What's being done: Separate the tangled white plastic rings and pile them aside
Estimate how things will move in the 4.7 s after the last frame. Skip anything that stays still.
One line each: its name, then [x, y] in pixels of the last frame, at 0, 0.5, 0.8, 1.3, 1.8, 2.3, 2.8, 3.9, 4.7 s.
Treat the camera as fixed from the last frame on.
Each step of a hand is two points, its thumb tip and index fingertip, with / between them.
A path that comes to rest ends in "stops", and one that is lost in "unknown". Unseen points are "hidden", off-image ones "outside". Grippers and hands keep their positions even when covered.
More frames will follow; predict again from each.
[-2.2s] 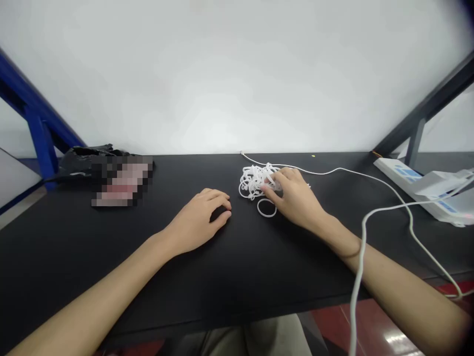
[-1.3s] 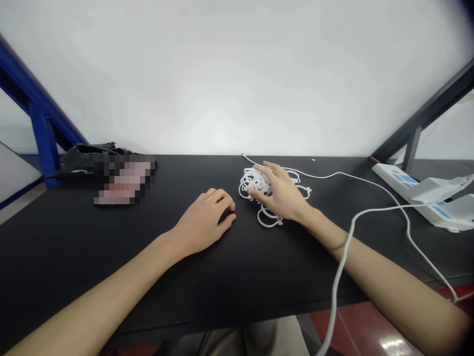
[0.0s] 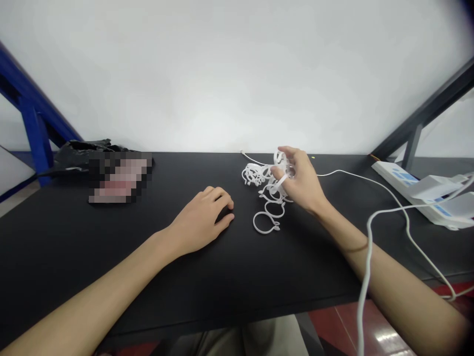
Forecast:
tangled bunch of white plastic rings: [270, 178] [257, 178] [253, 177] [257, 182] [260, 186] [259, 184] [255, 182] [253, 177] [253, 177]
white plastic ring: hidden hidden hidden hidden hidden hidden hidden [250, 189] [257, 196]
white plastic ring: [263, 222] [263, 222] [263, 222] [263, 222] [263, 222] [258, 230] [249, 216] [245, 215] [245, 215]
left hand: [232, 215]/[232, 212] [232, 214]/[232, 212] [235, 209]/[235, 201] [249, 185]/[243, 174] [255, 203]/[247, 192] [267, 234]/[260, 191] [255, 207]/[248, 184] [239, 192]/[240, 193] [250, 194]/[255, 191]
right hand: [274, 169]/[279, 149] [252, 195]/[253, 167] [248, 201]/[250, 170] [254, 201]/[252, 169] [275, 193]/[269, 173] [265, 193]/[270, 171] [260, 182]/[263, 169] [257, 195]/[256, 176] [252, 210]/[249, 191]

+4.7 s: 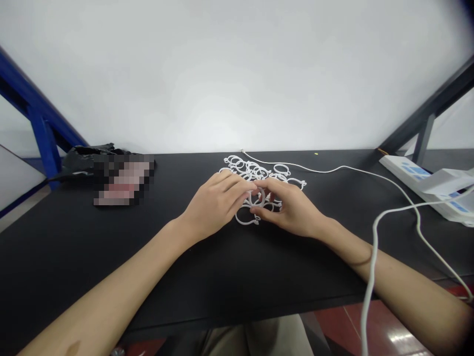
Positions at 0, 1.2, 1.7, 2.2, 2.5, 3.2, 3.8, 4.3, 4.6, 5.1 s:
white plastic ring: [256, 196] [250, 198] [250, 199] [249, 197] [248, 199] [227, 180] [184, 173] stops
white plastic ring: hidden [217, 188] [217, 188] [217, 188] [217, 188] [217, 188] [217, 188] [218, 189] [218, 185] [245, 198]
left hand: [249, 194]/[254, 190] [246, 192]/[246, 197] [248, 195]/[251, 194] [261, 206]/[257, 189] [264, 209]/[255, 192] [237, 185]/[229, 171] [188, 176]/[184, 168] [206, 184]/[221, 185] [216, 189]/[217, 191] [251, 203]/[249, 207]
right hand: [252, 210]/[248, 191] [262, 191]/[252, 178] [259, 196]/[254, 191] [261, 194]/[255, 186] [262, 195]/[252, 190] [254, 204]/[250, 183] [253, 217]/[252, 217] [252, 221]/[251, 218] [251, 220]/[249, 212] [255, 202]/[254, 186]

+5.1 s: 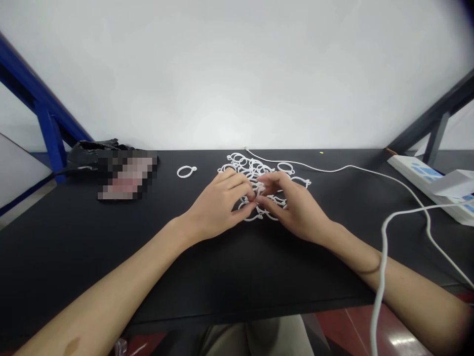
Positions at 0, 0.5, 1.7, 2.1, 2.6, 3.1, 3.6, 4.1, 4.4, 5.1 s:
white plastic ring: [248, 196] [250, 194] [189, 173] [184, 177] [170, 179] stops
white plastic ring: [247, 211] [247, 211] [248, 205] [250, 193] [250, 193] [250, 198] [252, 200] [199, 172] [189, 175] [184, 178]
white plastic ring: hidden hidden hidden [264, 206] [264, 206] [264, 206] [264, 206] [264, 206] [261, 202] [256, 186]
left hand: [254, 201]/[252, 204] [262, 207]/[258, 184] [197, 175]/[193, 168] [193, 176]/[189, 169] [255, 201]/[255, 180] [258, 209]/[257, 192] [260, 211]/[259, 197] [207, 174]/[202, 165] [199, 176]/[193, 170] [244, 182]/[249, 177]
right hand: [258, 200]/[257, 183] [266, 188]/[259, 186] [256, 213]/[257, 211] [261, 199]/[261, 200] [264, 192]/[257, 188] [259, 200]/[254, 195] [259, 197]/[260, 199] [253, 218]/[248, 203] [257, 212]/[257, 210] [263, 192]/[254, 188]

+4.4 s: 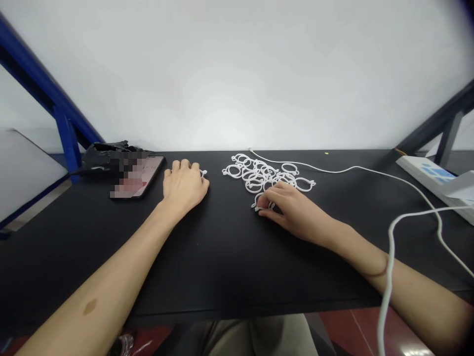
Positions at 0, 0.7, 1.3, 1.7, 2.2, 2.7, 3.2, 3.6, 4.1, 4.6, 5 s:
white plastic ring: [265, 202] [259, 186] [261, 193] [258, 196] [258, 202] [226, 171] [192, 177] [187, 180] stops
white plastic ring: [271, 210] [271, 210] [271, 210] [271, 210] [271, 210] [272, 209] [270, 204] [269, 199] [268, 194] [260, 200] [249, 206]
left hand: [204, 176]/[198, 171] [248, 182]/[253, 177] [270, 213]/[270, 181] [266, 208]/[265, 186] [270, 216]/[264, 195] [233, 175]/[230, 160] [204, 178]/[200, 172] [199, 178]/[198, 177] [231, 180]/[238, 172] [256, 194]/[257, 196] [257, 194]/[254, 197]
right hand: [261, 211]/[261, 210] [267, 192]/[258, 188] [266, 195]/[271, 190] [268, 195]/[266, 186] [266, 195]/[269, 201] [254, 218]/[256, 201] [261, 213]/[258, 215] [267, 210]/[255, 211] [268, 198]/[257, 191] [264, 196]/[263, 179] [261, 201]/[257, 191]

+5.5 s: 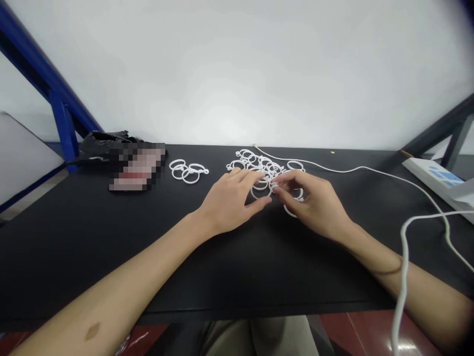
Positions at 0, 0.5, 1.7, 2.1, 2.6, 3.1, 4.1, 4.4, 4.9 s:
white plastic ring: [261, 189] [266, 201] [269, 204] [254, 186] [192, 167] [198, 160] stops
white plastic ring: [238, 166] [238, 166] [238, 166] [238, 166] [238, 166] [238, 166] [239, 170] [243, 170] [269, 190]
left hand: [271, 199]/[265, 179] [278, 209]/[267, 196] [281, 214]/[269, 200] [264, 192]/[254, 178] [200, 169]/[195, 165] [227, 174]/[234, 158] [232, 173]/[232, 172] [236, 172]/[241, 173] [260, 190]/[265, 191]
right hand: [275, 190]/[273, 186] [274, 193]/[269, 192] [275, 193]/[277, 202] [273, 212]/[281, 167] [264, 215]/[268, 167] [258, 229]/[254, 180] [256, 226]/[256, 183] [259, 218]/[257, 184] [267, 199]/[265, 188]

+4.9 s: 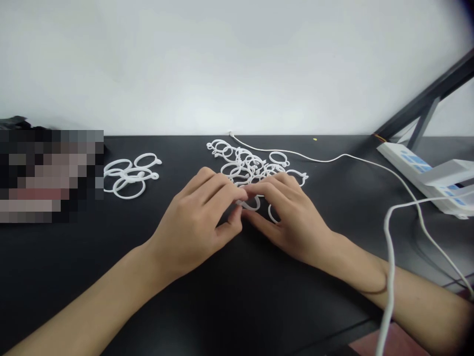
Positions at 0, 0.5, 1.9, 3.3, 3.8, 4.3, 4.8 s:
white plastic ring: [248, 202] [241, 199] [240, 226] [128, 162] stops
white plastic ring: hidden hidden [210, 184] [212, 186] [238, 205] [240, 212] [241, 219]
left hand: [236, 202]/[243, 202] [240, 204]/[249, 192] [241, 208]/[247, 208] [199, 183]/[206, 173] [227, 202]/[231, 199] [244, 220]/[245, 219] [242, 215]/[247, 217]
right hand: [246, 210]/[244, 196] [251, 207]/[254, 207] [254, 216]/[251, 225] [245, 217]/[242, 213] [246, 216]/[241, 189] [241, 232]/[239, 218] [240, 231]/[242, 214]

